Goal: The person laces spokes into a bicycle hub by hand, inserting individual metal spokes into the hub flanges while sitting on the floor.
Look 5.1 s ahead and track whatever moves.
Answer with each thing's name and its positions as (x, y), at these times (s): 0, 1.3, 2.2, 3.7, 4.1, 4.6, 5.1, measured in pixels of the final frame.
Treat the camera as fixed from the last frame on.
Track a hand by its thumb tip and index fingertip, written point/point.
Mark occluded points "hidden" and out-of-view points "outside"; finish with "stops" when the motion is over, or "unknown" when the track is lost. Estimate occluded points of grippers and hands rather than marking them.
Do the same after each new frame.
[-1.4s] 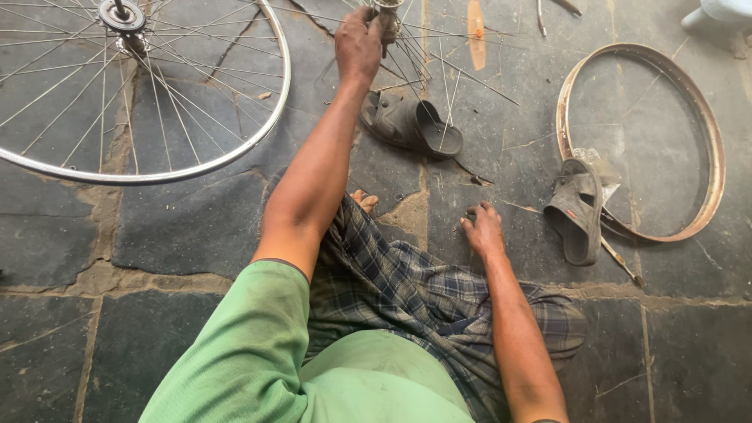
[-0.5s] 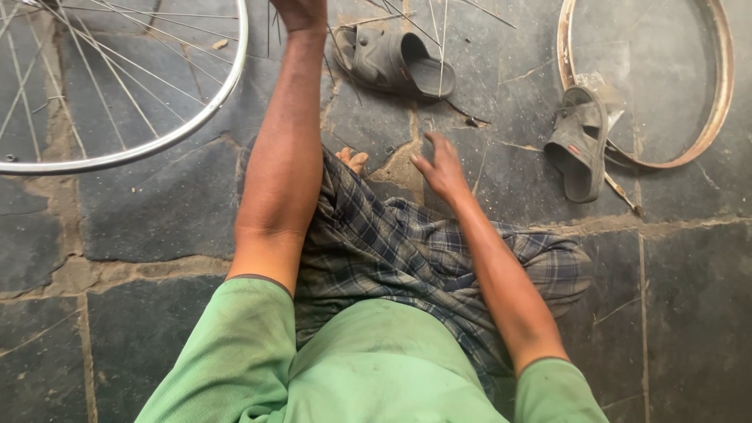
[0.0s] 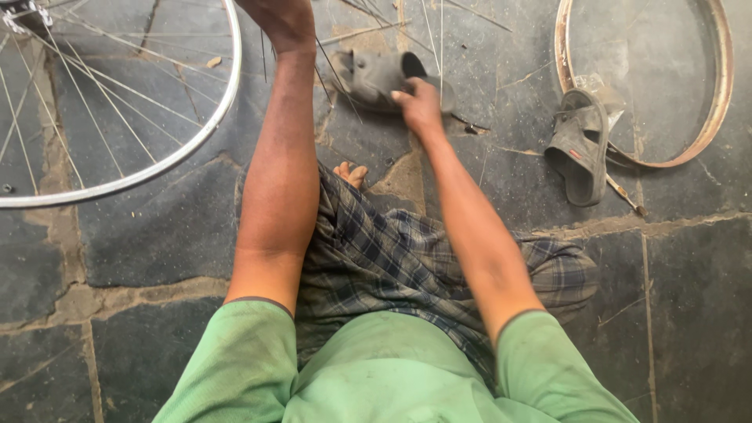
metal bicycle hub with spokes: hidden (438, 12) (452, 13) (469, 54) (470, 55) (472, 58) (456, 27)
gray sandal: (390, 82) (549, 269) stops
spoke with orange reflector: hidden (530, 86) (523, 89) (521, 146) (525, 157) (540, 150) (563, 116)
right hand: (396, 93)/(407, 81) (474, 182)/(482, 170) outside outside outside (456, 104)/(490, 66) (418, 137)/(416, 132)

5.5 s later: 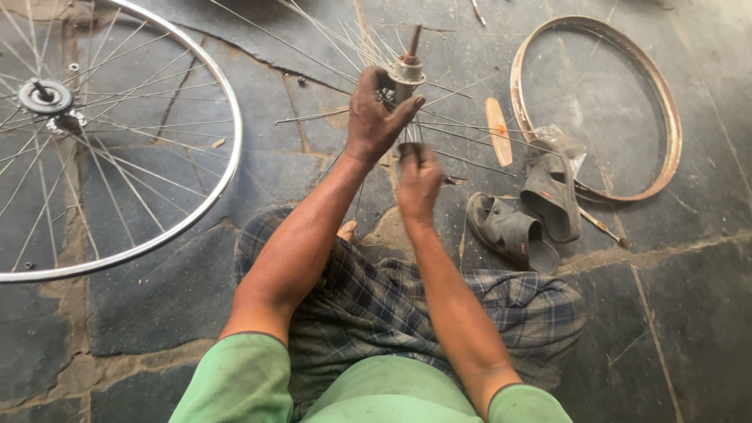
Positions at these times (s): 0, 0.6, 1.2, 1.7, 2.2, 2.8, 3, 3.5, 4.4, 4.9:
metal bicycle hub with spokes: (404, 82) (417, 76) (403, 77) (417, 86) (410, 94) (421, 97) (410, 90) (397, 94) (407, 109) (397, 120)
spoke with orange reflector: (498, 132) (495, 121) (494, 107) (489, 137) (484, 146) (478, 156) (479, 140) (477, 129) (478, 155) (475, 140)
left hand: (423, 98)/(390, 80) (412, 101)/(394, 66) (396, 80)/(392, 78) (409, 87)/(410, 84) (407, 90)/(410, 86) (415, 102)/(405, 97) (398, 91)/(396, 87) (398, 92)/(382, 92) (393, 98)/(385, 94) (426, 132)/(405, 73)
right hand: (407, 145)/(400, 148) (405, 130)/(408, 126) (402, 189)/(398, 186) (431, 125)/(434, 123) (411, 34)/(418, 46) (509, 35)/(512, 35) (536, 47)/(541, 39) (465, 176)/(460, 172) (384, 148)/(421, 114) (376, 141)/(387, 127)

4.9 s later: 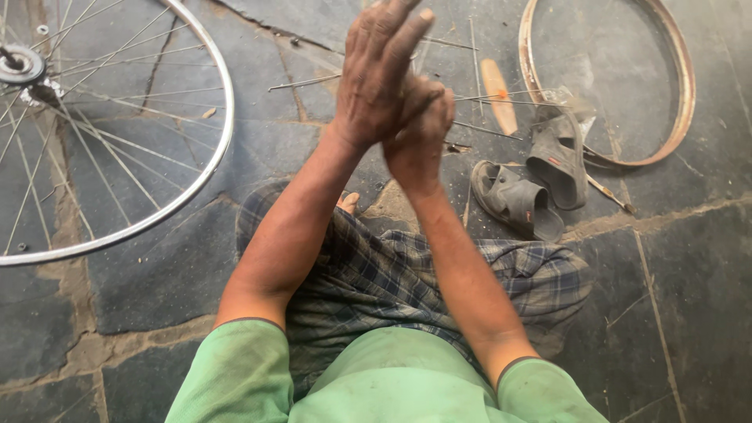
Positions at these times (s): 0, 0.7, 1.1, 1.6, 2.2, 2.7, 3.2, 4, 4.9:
metal bicycle hub with spokes: (410, 73) (403, 75) (406, 81) (411, 87) (408, 87) (411, 88) (410, 92) (395, 74) (416, 92)
spoke with orange reflector: (498, 96) (489, 96) (507, 80) (495, 75) (494, 76) (494, 76) (495, 85) (520, 62) (524, 111)
left hand: (443, 87)/(421, 15) (414, 60)/(398, 32) (427, 85)/(401, 52) (429, 103)/(406, 62) (425, 100)/(405, 60) (425, 101)/(407, 61) (425, 107)/(412, 64) (405, 80)/(386, 48) (425, 103)/(415, 68)
right hand: (386, 96)/(398, 81) (386, 116)/(414, 80) (411, 136)/(451, 108) (412, 132)/(422, 115) (442, 90)/(438, 93) (421, 116)/(424, 116) (441, 116)/(442, 115) (592, 136)/(581, 136) (556, 113)/(547, 107)

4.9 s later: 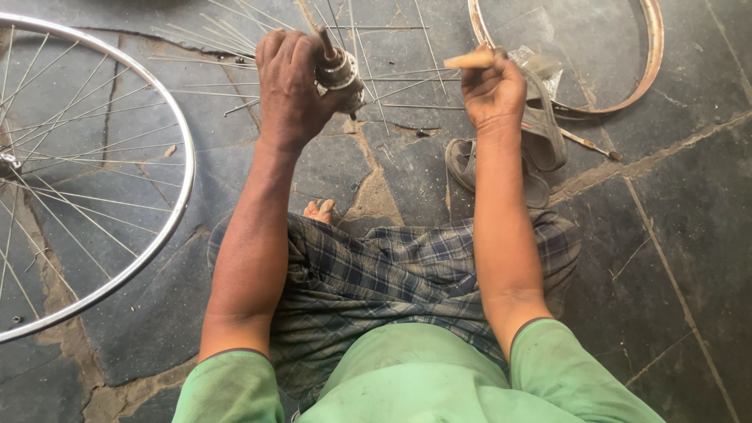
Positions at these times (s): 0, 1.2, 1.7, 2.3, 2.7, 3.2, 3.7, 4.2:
metal bicycle hub with spokes: (340, 79) (329, 87) (335, 87) (337, 89) (335, 75) (341, 87) (333, 86) (324, 80)
spoke with orange reflector: (470, 60) (464, 118) (489, 97) (347, 157) (346, 162) (342, 162) (346, 165) (334, 162)
left hand: (354, 87)/(328, 55) (351, 88)/(316, 64) (345, 87)/(324, 62) (349, 95)/(330, 63) (347, 86)/(321, 46) (362, 93)/(336, 61) (354, 86)/(322, 64) (338, 79)/(310, 52)
right hand: (502, 52)/(493, 48) (495, 62)/(472, 66) (479, 40)/(464, 35) outside/(393, 5) outside (336, 12)/(341, 17) (354, 120)/(353, 115) (357, 134)/(363, 130)

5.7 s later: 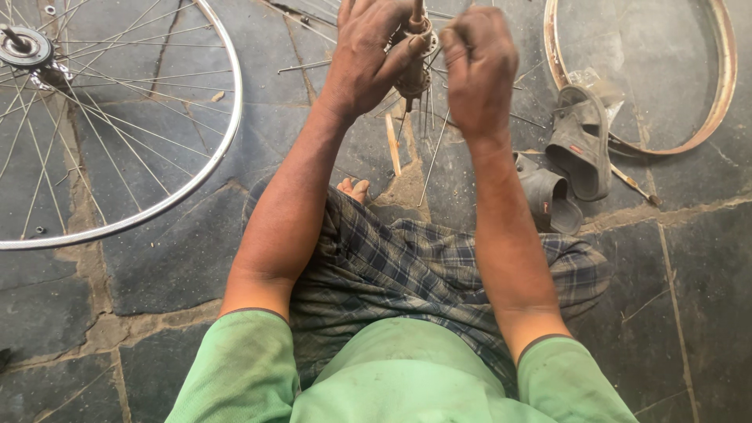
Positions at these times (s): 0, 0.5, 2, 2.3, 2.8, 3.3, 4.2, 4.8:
metal bicycle hub with spokes: (415, 53) (412, 53) (408, 46) (401, 40) (374, 14) outside (408, 28) (437, 53)
spoke with orange reflector: (392, 143) (383, 145) hidden (372, 119) (371, 123) (375, 98) (384, 124) (407, 126)
left hand: (424, 40)/(414, 20) (423, 37)/(417, 16) (421, 56)/(406, 8) (414, 47)/(403, 1) outside outside (396, 2)/outside (435, 60)/(448, 17)
right hand: (450, 27)/(449, 41) (456, 85)/(449, 91) (410, 102)/(403, 95) (450, 88)/(463, 66) (491, 120)/(496, 93) (440, 104)/(410, 103) (471, 57)/(460, 59) unknown

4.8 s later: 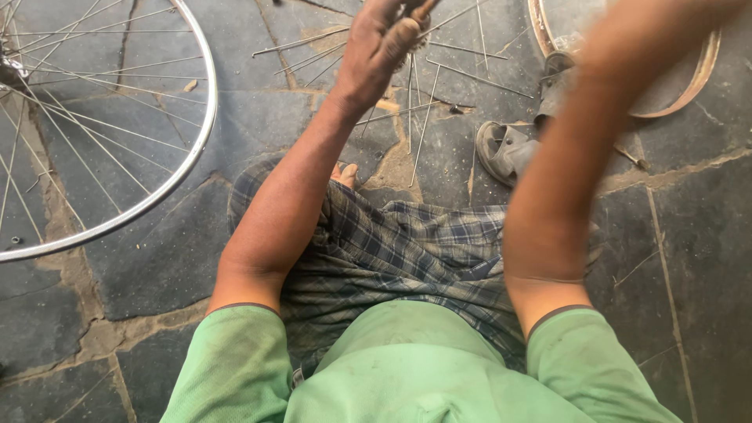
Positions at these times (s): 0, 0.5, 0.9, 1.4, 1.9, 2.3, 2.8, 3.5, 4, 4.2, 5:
metal bicycle hub with spokes: (411, 28) (385, 33) (381, 31) (388, 21) (384, 25) (364, 14) (385, 20) outside (382, 0) (402, 13) (399, 42)
spoke with orange reflector: (387, 107) (375, 108) (369, 107) (369, 102) (373, 114) (361, 100) (371, 106) (369, 107) (357, 114) (348, 126) (346, 125)
small bunch of metal spokes: hidden hidden hidden hidden hidden (396, 77) (405, 63) (392, 75) (449, 62) (478, 55) (664, 13)
left hand: (409, 35)/outside (360, 8)/outside (353, 11)/outside (362, 15)/outside (359, 3)/outside outside outside outside outside outside (397, 24)/outside

